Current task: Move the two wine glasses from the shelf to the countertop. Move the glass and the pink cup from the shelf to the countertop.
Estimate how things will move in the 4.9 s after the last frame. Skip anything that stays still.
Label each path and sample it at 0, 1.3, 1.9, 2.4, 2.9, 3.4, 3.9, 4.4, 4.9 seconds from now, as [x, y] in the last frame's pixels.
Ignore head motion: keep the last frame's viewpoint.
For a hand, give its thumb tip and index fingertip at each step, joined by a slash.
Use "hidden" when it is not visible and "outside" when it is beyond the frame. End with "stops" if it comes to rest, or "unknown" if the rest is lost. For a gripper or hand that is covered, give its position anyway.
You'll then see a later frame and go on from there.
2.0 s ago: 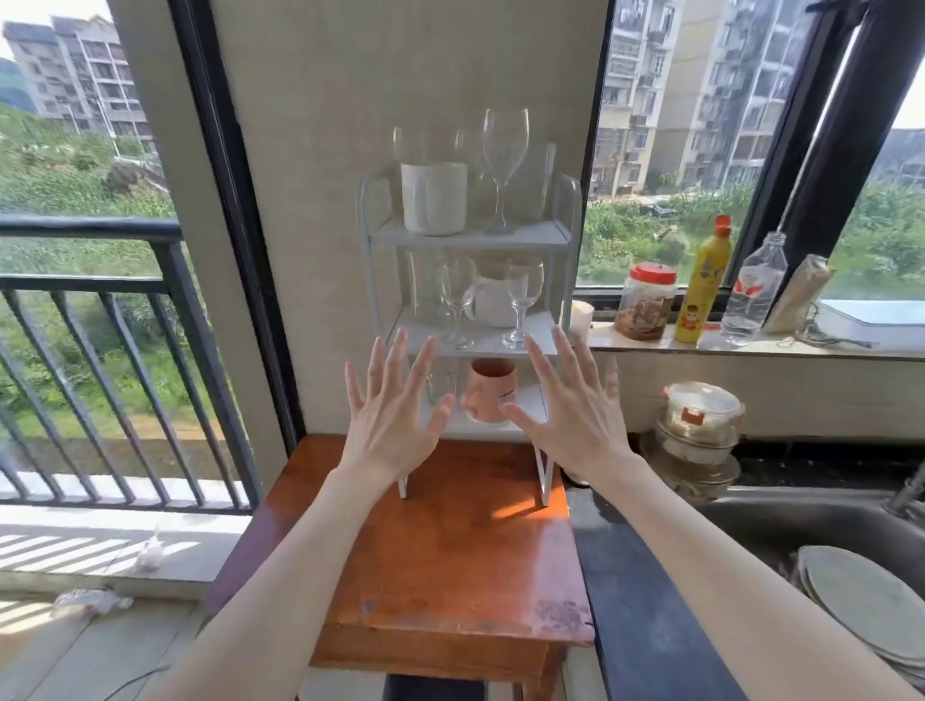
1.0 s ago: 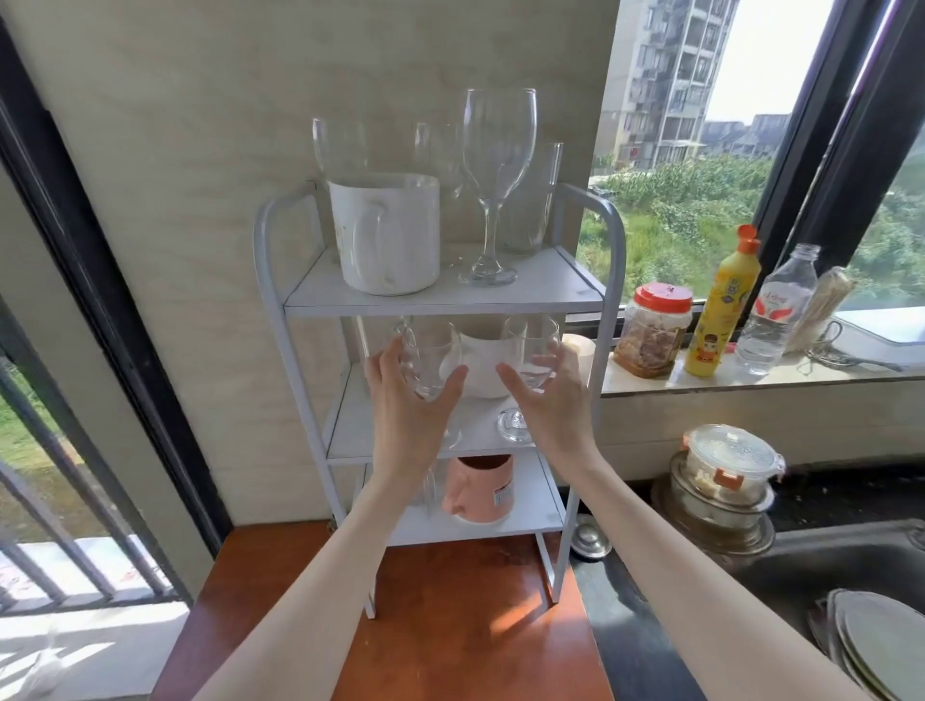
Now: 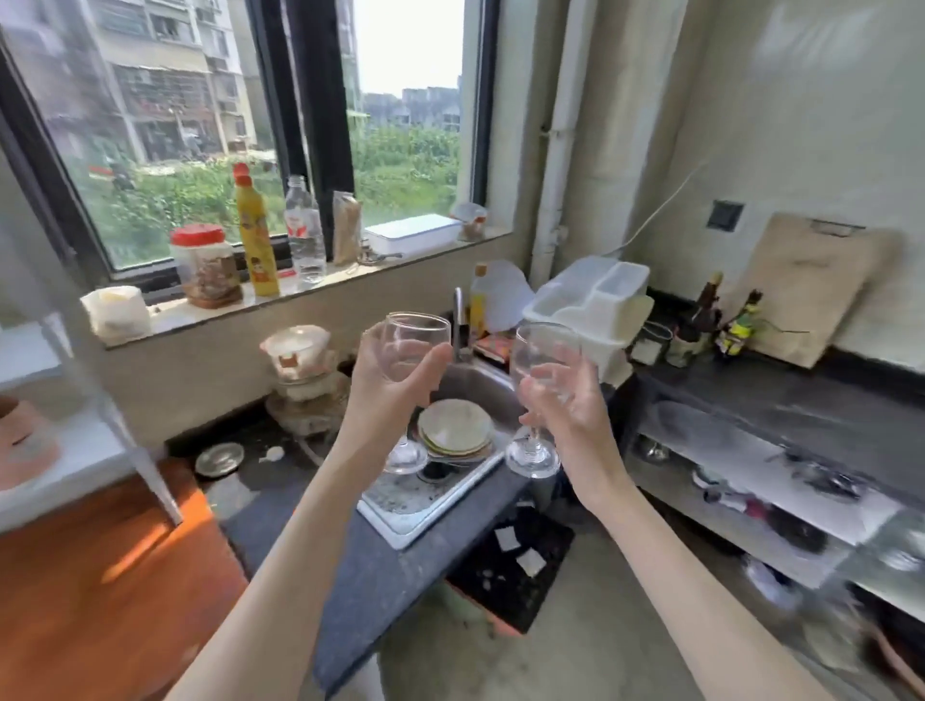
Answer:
small wine glass: [412, 379] outside outside outside outside stops
small wine glass: [542, 387] outside outside outside outside stops
left hand: [451, 345]/[408, 319] outside outside outside outside outside outside outside outside/[921, 534]
right hand: [517, 380]/[538, 341] outside outside outside outside outside outside outside [905, 522]/[863, 382]

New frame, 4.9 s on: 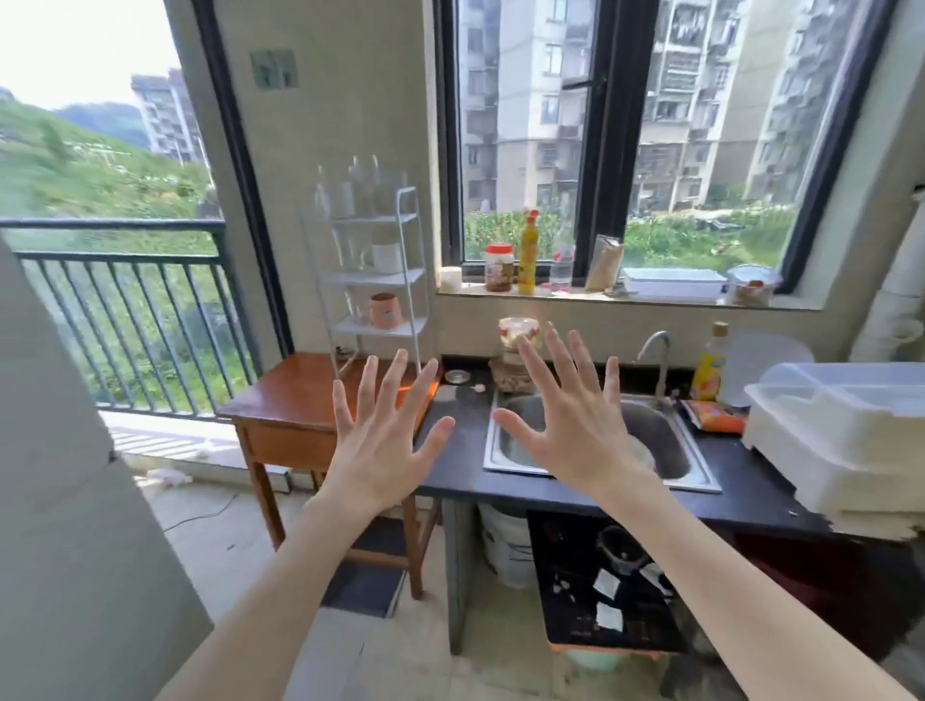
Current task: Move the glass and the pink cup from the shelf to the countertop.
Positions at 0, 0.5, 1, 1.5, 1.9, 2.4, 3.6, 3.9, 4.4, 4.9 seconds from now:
patterned glass mug: hidden [357, 307] [357, 307] [357, 307] [357, 307] [353, 309] [556, 464] [798, 586] outside hidden
pink cup: [383, 309] [383, 309] [383, 309] [383, 309] [380, 309] [385, 315] [621, 588] outside outside hidden
left hand: [447, 418]/[431, 357] [325, 369]/[308, 333] [326, 337]/[317, 318] [343, 311]/[344, 307] [353, 304]/[362, 304] [344, 302]/[339, 314] [555, 447]/[532, 450] [780, 554]/[751, 553] outside unknown
right hand: [495, 410]/[520, 329] [359, 348]/[374, 302] [354, 321]/[366, 293] [362, 312]/[362, 306] [367, 311]/[362, 312] [381, 313]/[378, 318] [624, 606]/[596, 603] outside unknown

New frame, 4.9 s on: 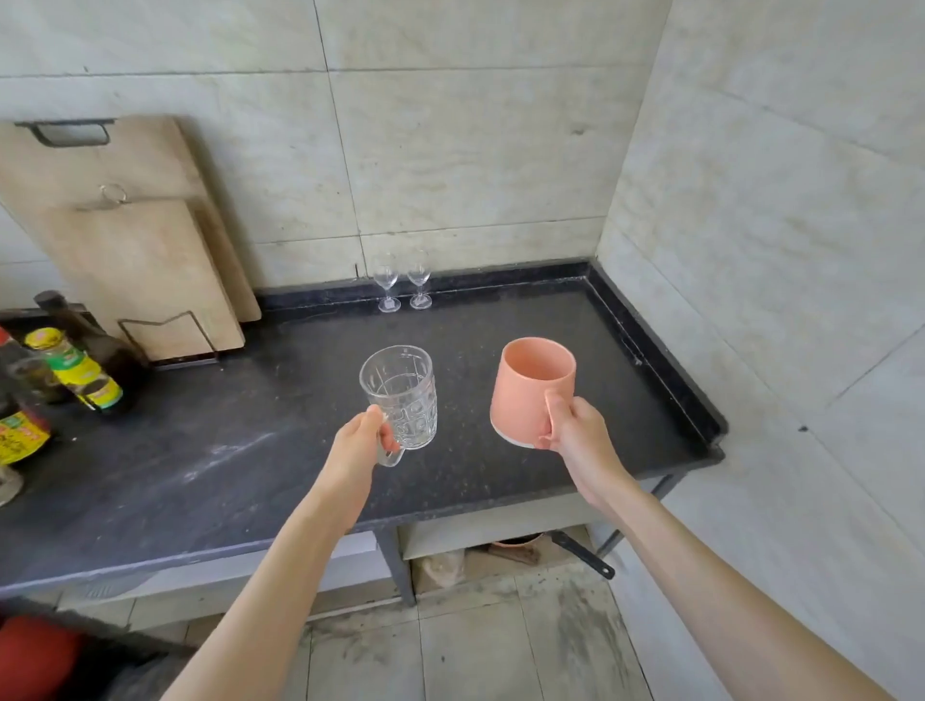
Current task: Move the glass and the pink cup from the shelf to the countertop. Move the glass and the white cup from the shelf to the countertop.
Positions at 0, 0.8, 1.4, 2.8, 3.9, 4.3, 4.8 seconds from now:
patterned glass mug: [400, 399] [453, 301] [454, 287] stops
pink cup: [533, 392] [511, 298] [492, 285] stops
left hand: [374, 416]/[383, 442] [451, 310]/[458, 320] [454, 293]/[462, 298] [451, 302]/[422, 260] unknown
right hand: [551, 390]/[541, 400] [519, 293]/[516, 298] [498, 282]/[494, 289] [484, 284]/[478, 235] unknown

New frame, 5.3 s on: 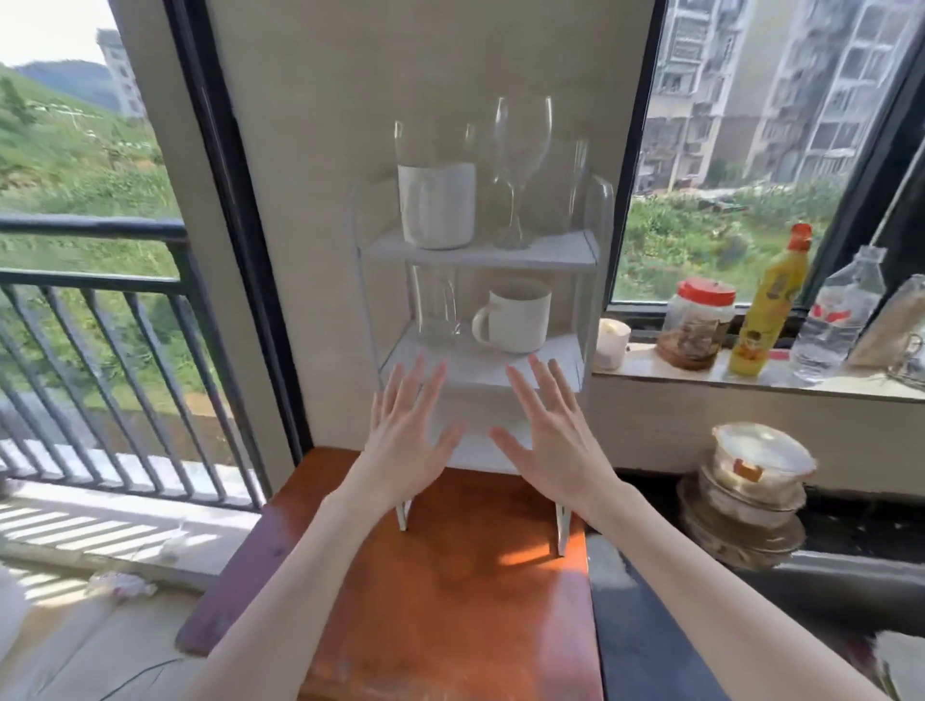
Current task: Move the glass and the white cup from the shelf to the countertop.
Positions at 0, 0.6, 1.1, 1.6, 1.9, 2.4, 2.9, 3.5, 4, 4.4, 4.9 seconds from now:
tall clear glass mug: [435, 302] [435, 302] [437, 315] [505, 440] outside hidden hidden hidden hidden hidden hidden
white cup with printed characters: [516, 315] [514, 312] [499, 325] [637, 467] outside hidden hidden hidden hidden hidden hidden
left hand: [461, 415]/[444, 352] [461, 317]/[464, 298] [435, 313]/[427, 329] [493, 424]/[496, 454] [842, 681]/outside unknown
right hand: [492, 422]/[508, 361] [486, 320]/[472, 319] [513, 327]/[501, 341] [693, 482]/[673, 519] outside unknown

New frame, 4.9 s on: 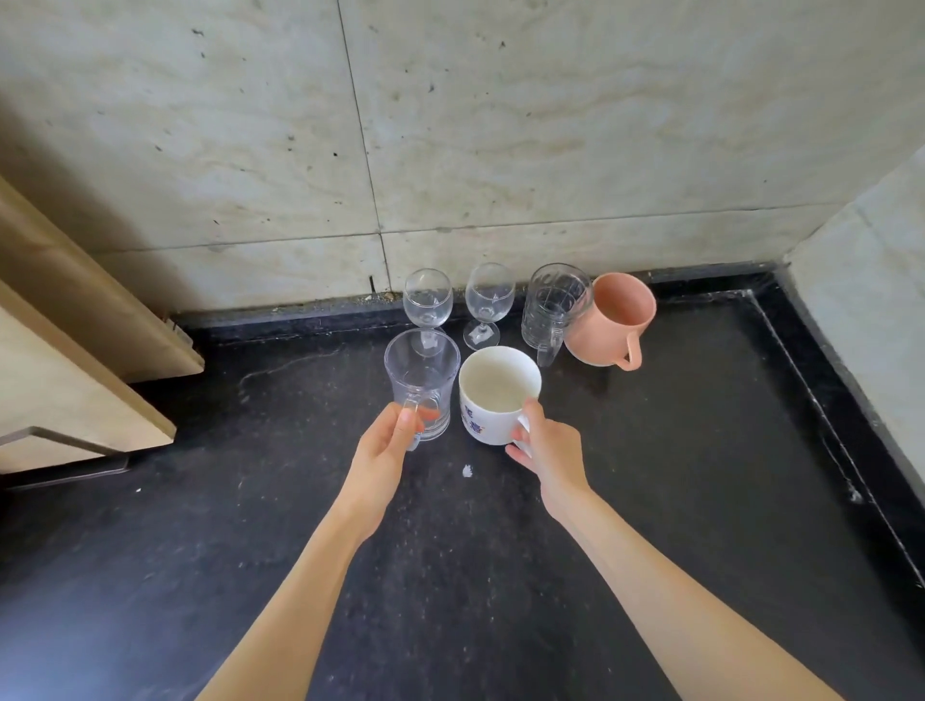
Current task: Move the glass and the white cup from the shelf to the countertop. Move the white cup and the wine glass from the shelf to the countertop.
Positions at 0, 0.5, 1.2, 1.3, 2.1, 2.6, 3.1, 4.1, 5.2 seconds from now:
tall clear glass mug: [422, 382] [426, 363] stops
white cup with printed characters: [499, 395] [497, 373] [490, 384] stops
left hand: [411, 408]/[439, 419] [420, 399]/[439, 412] [382, 567]/[291, 466] outside unknown
right hand: [525, 401]/[514, 425] [515, 387]/[503, 404] [539, 543]/[556, 416] outside/[547, 535] unknown

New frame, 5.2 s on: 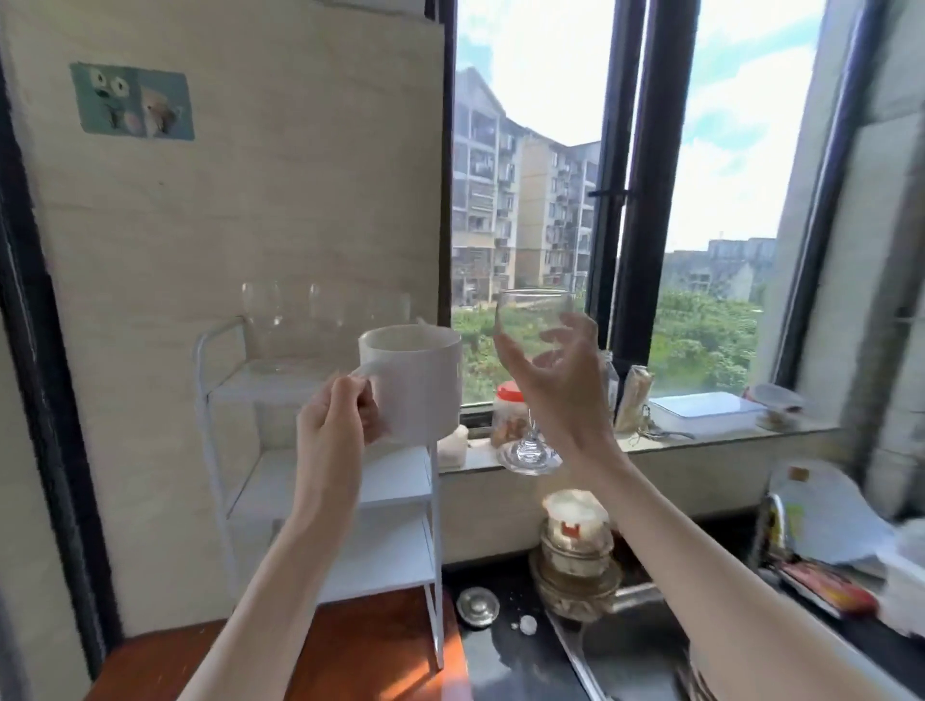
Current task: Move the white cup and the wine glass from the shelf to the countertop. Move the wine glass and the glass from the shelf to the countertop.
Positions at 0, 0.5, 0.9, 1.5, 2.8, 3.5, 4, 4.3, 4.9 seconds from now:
large plain white cup: [410, 383] outside outside hidden hidden hidden hidden hidden hidden
large wine glass: [532, 364] outside hidden hidden hidden hidden hidden hidden hidden
left hand: [358, 378]/[362, 399] outside outside unknown
right hand: [493, 332]/[553, 301] outside unknown

